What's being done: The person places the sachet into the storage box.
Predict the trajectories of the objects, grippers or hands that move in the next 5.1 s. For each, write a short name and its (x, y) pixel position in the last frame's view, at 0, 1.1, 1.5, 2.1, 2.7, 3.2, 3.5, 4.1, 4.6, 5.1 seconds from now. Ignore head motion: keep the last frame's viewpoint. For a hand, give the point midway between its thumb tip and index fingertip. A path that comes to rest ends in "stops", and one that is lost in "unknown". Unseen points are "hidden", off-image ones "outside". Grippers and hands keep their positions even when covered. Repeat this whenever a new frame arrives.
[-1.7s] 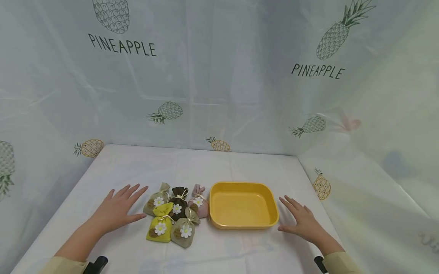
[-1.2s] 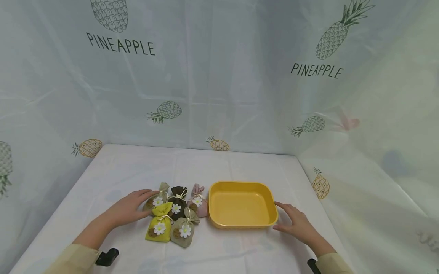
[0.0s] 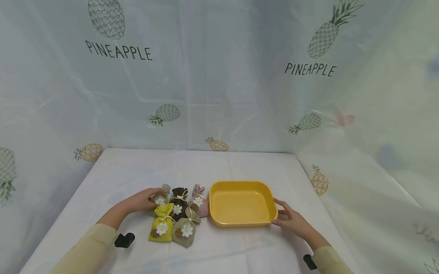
beige sachet with white flower: (160, 198) (171, 186) (190, 186) (215, 186) (224, 189) stops
left hand: (161, 205) (175, 189) (195, 188) (220, 190) (228, 194) (227, 196) (226, 197) (222, 194) (210, 196) (202, 215)

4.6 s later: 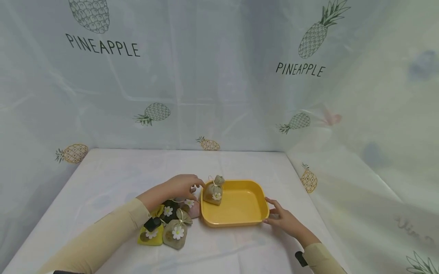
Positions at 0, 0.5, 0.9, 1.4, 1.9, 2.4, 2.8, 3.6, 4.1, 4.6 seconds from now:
beige sachet with white flower: (176, 232) (176, 232) (176, 232) (176, 233) (176, 235) (182, 228) (195, 212) (216, 203) (215, 208) (215, 211)
left hand: (201, 197) (193, 217) (184, 235) (184, 238) (182, 242) (187, 233) (201, 217) (222, 207) (221, 213) (220, 216)

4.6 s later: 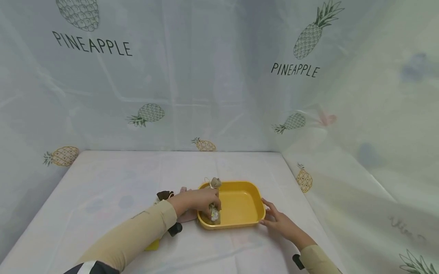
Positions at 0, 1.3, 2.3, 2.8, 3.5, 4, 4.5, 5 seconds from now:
yellow sachet with white flower: (153, 244) (153, 244) (153, 244) (143, 237) (146, 235) (168, 225) (196, 211) (217, 197)
left hand: (216, 219) (184, 218) (156, 228) (149, 236) (148, 238) (170, 228) (197, 213) (218, 200)

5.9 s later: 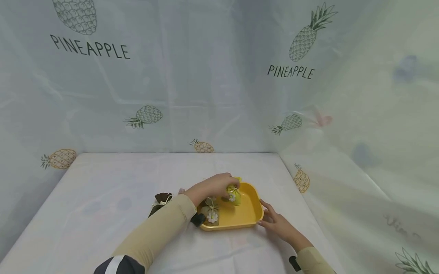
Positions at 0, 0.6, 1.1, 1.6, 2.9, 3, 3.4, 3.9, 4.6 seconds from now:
yellow sachet with white flower: (233, 194) (229, 196) (227, 195) stops
left hand: (235, 197) (234, 198) (230, 199) (229, 199) (223, 196) (222, 196) (212, 197) (198, 203) (186, 211)

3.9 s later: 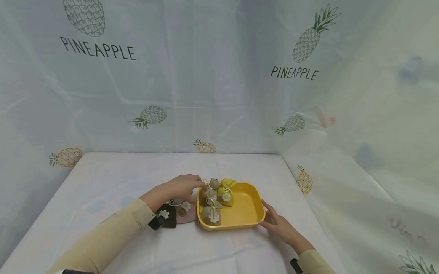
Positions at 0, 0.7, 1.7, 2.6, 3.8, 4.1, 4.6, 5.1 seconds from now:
pink sachet with white flower: (186, 210) (186, 210) (187, 210) (186, 199) (211, 194) (222, 198) (235, 205) (235, 212)
left hand: (201, 202) (189, 210) (190, 214) (186, 201) (215, 196) (226, 201) (239, 209) (239, 216)

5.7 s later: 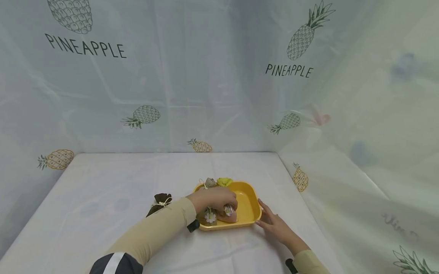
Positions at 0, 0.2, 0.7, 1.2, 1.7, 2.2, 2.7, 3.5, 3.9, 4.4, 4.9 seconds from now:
dark brown sachet with white flower: (160, 204) (160, 204) (160, 204) (160, 204) (160, 204) (160, 204) (160, 204) (160, 204) (150, 215) (151, 221) (161, 213)
left hand: (230, 215) (229, 215) (226, 215) (224, 215) (213, 211) (190, 207) (173, 209) (159, 215) (161, 217) (162, 222) (174, 212)

